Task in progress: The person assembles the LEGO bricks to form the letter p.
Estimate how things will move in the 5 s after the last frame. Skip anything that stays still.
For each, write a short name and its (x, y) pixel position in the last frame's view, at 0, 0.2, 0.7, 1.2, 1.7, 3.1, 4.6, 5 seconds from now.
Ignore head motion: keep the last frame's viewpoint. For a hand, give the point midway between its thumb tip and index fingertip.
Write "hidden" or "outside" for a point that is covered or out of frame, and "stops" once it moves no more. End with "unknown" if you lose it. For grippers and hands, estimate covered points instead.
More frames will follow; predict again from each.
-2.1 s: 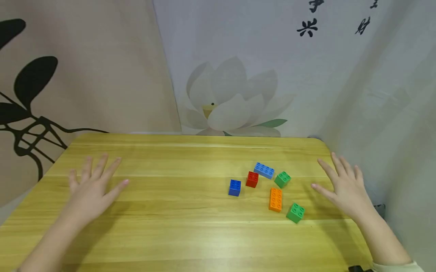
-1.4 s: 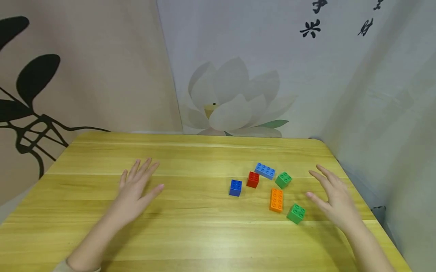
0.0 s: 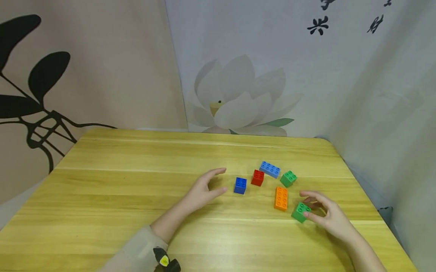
dark blue square brick: (240, 186) (240, 186) (240, 186) (241, 186) (241, 187) (226, 199) (214, 203) (213, 204)
green square brick: (301, 212) (301, 212) (301, 213) (301, 213) (302, 212) (276, 198) (230, 192) (223, 194)
left hand: (222, 178) (226, 179) (233, 180) (235, 183) (236, 184) (221, 198) (209, 203) (209, 203)
right hand: (297, 202) (297, 204) (296, 207) (295, 209) (296, 208) (271, 196) (223, 191) (217, 193)

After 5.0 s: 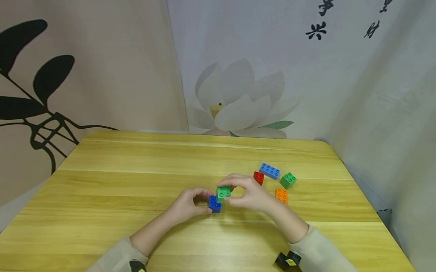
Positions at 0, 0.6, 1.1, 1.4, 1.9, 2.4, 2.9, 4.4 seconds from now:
green square brick: (223, 194) (218, 196) stops
right hand: (217, 193) (210, 195) (209, 195) (208, 196) (209, 196) (209, 196) (210, 196) (270, 193)

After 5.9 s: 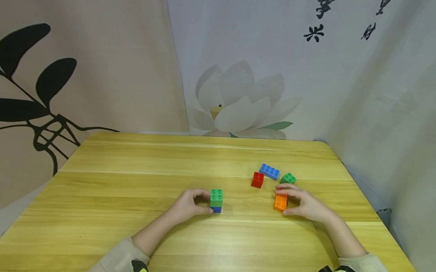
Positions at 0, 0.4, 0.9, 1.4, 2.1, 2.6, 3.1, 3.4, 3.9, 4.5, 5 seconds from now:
orange rectangular brick: (281, 202) (280, 203) (279, 204) (279, 200) (276, 194) (271, 190) (262, 185) (253, 186) (241, 189) (231, 190) (226, 190)
right hand: (274, 202) (274, 203) (273, 204) (273, 200) (272, 194) (265, 189) (256, 187) (247, 187) (234, 189) (224, 190) (219, 191)

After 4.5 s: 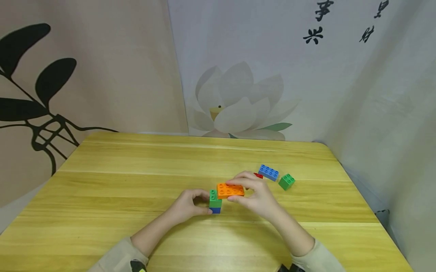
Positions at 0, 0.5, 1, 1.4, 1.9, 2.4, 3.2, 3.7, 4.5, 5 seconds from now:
orange rectangular brick: (230, 190) (226, 191) (223, 192) stops
right hand: (223, 191) (218, 192) (216, 192) (214, 193) (214, 194) (215, 195) (215, 196) (217, 193) (248, 169) (253, 170)

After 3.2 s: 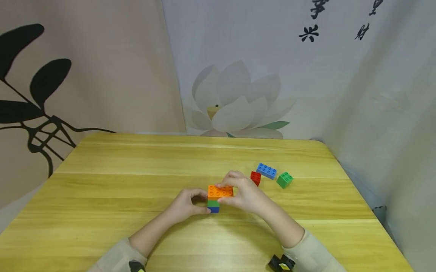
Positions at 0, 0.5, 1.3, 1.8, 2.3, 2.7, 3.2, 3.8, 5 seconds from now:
red square brick: (255, 178) (255, 178) (255, 178) (255, 178) (255, 178) (254, 179) (254, 178) (253, 175) (249, 167)
right hand: (213, 195) (215, 192) (246, 168) (250, 169) (250, 173) (250, 175) (249, 177) (248, 173) (245, 165)

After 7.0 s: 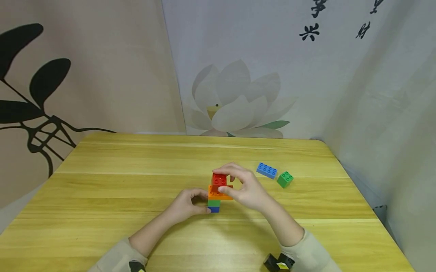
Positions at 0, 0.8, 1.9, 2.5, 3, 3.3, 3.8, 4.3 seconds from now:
right hand: (211, 181) (208, 183) (207, 184) (207, 184) (207, 185) (208, 184) (216, 180) (237, 179)

